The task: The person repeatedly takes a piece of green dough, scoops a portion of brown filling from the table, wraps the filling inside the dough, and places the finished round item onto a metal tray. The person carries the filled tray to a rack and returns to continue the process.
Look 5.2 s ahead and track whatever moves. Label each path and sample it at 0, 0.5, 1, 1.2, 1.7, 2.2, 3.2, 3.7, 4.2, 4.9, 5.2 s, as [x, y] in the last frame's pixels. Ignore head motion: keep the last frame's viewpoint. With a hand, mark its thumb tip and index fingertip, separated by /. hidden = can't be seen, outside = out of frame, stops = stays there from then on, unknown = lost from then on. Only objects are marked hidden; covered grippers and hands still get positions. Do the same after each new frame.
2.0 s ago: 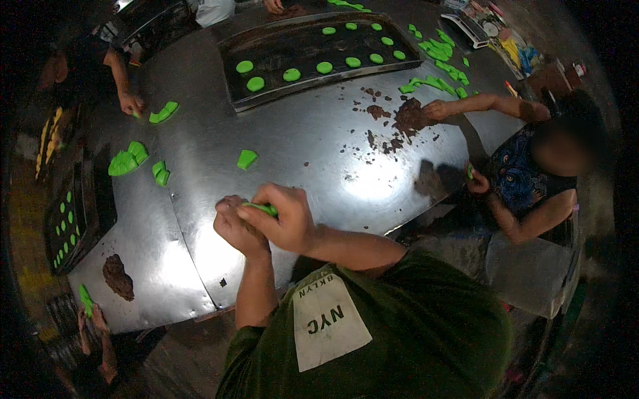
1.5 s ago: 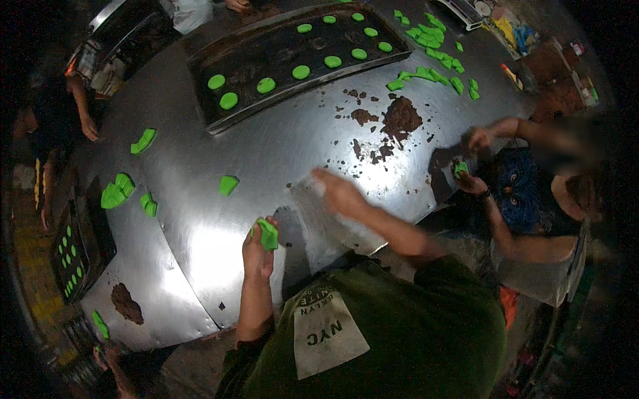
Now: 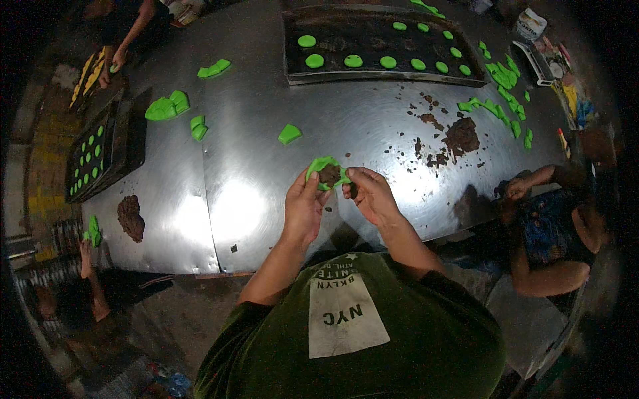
green dough piece: [326, 172] [334, 149] [334, 186] [317, 176] [337, 233] [321, 240] [366, 203] [365, 202] [366, 205] [344, 36] [344, 36]
green dough piece: [290, 134] [290, 134] [290, 134] [290, 134] [290, 134] [290, 134] [290, 134] [290, 134] [288, 139] [282, 160] [303, 187]
portion of brown filling: [329, 175] [331, 152] hidden hidden hidden hidden hidden hidden hidden hidden hidden
left hand: [311, 172]/[320, 163] [317, 155]/[316, 156] [327, 194]/[318, 171] [326, 204]/[303, 172] [315, 220]/[327, 213] [288, 206]/[317, 217] [311, 215]/[312, 214] [285, 162]/[282, 158] [293, 138]/[283, 132] [256, 150]/[273, 154] [277, 171]/[289, 186]
right hand: [354, 171]/[346, 169] [347, 165]/[341, 156] [344, 193]/[343, 170] [324, 204]/[322, 187] [350, 256]/[345, 232] [336, 259]/[335, 239] [365, 184]/[367, 174] [351, 164]/[355, 150] [367, 201]/[359, 190] [282, 172]/[285, 151] [307, 152]/[310, 171]

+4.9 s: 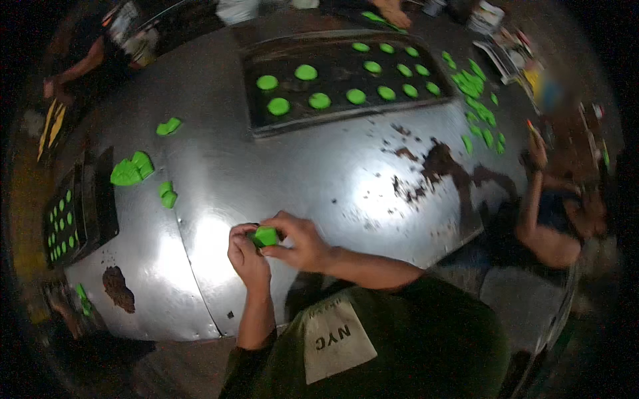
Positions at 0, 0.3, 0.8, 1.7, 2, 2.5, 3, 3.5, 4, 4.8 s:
green dough piece: [265, 236] [298, 276] [302, 245] [293, 255] [306, 253] [323, 242] [317, 220] [318, 254] [329, 311] [336, 322]
portion of brown filling: hidden hidden hidden [403, 193] [327, 254] [324, 240] hidden hidden hidden hidden
left hand: [236, 233]/[253, 229] [265, 262]/[279, 266] [287, 239]/[291, 231] [276, 250]/[286, 240] [286, 249]/[299, 236] [310, 240]/[311, 224] [307, 222]/[304, 217] [335, 286]/[300, 251] [308, 305]/[311, 290] [304, 293]/[337, 299]
right hand: [268, 251]/[266, 229] [292, 239]/[297, 252] [369, 231]/[364, 211] [414, 190]/[406, 187] [338, 258]/[332, 245] [348, 225]/[339, 221] [324, 243]/[320, 233] [327, 263]/[330, 249] [344, 329]/[339, 317] [348, 335]/[347, 321]

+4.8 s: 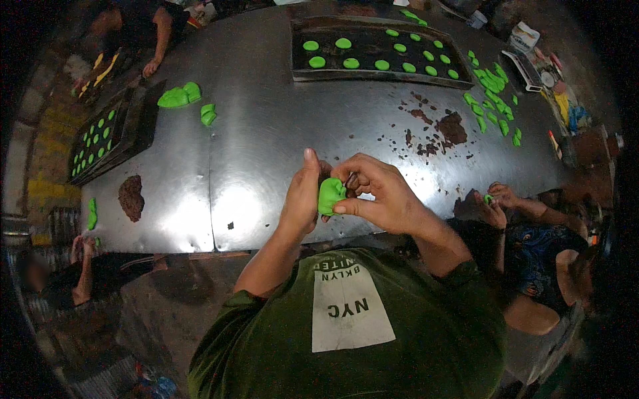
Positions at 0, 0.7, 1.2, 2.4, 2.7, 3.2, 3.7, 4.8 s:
green dough piece: [330, 196] [362, 190] [362, 195] [373, 42] stops
green dough piece: [209, 119] [209, 119] [209, 119] [229, 125] [296, 129] [298, 150] [343, 140] [295, 166]
left hand: [307, 149]/[336, 176] [312, 189]/[321, 202] [239, 179]/[249, 181] [222, 130]/[227, 129] [273, 135]/[288, 134] [256, 138]/[288, 144] [333, 138]/[338, 141] [287, 163]/[291, 162]
right hand: [339, 200]/[340, 182] [360, 173]/[362, 164] [346, 160]/[349, 147] [331, 125]/[330, 117] [300, 145]/[304, 121] [286, 159]/[307, 157] [365, 165]/[359, 145] [425, 147]/[426, 145]

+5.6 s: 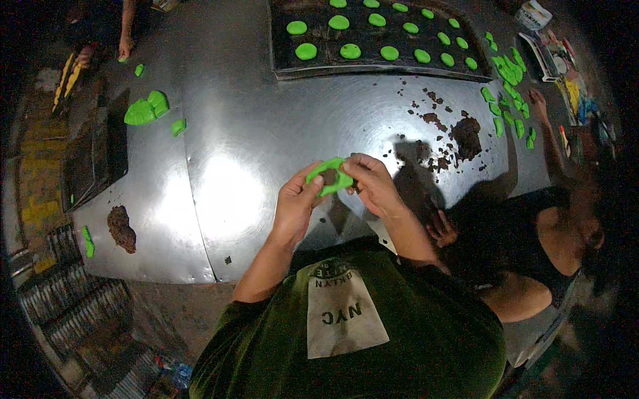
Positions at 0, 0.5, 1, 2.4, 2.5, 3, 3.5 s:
green dough piece: [329, 175] [328, 182] [321, 220] [333, 265] [335, 250] [375, 218] [375, 211]
portion of brown filling: [329, 177] [328, 190] hidden hidden hidden hidden hidden
left hand: [317, 177]/[318, 164] [315, 191]/[315, 176] [337, 266]/[306, 216] [323, 226]/[350, 249] [335, 216]/[356, 235] [325, 230]/[324, 228] [320, 231]/[320, 224]
right hand: [346, 166]/[340, 163] [334, 211]/[331, 202] [329, 244]/[336, 228] [343, 289]/[342, 279] [345, 281]/[342, 273] [378, 195]/[378, 185] [368, 169]/[371, 154]

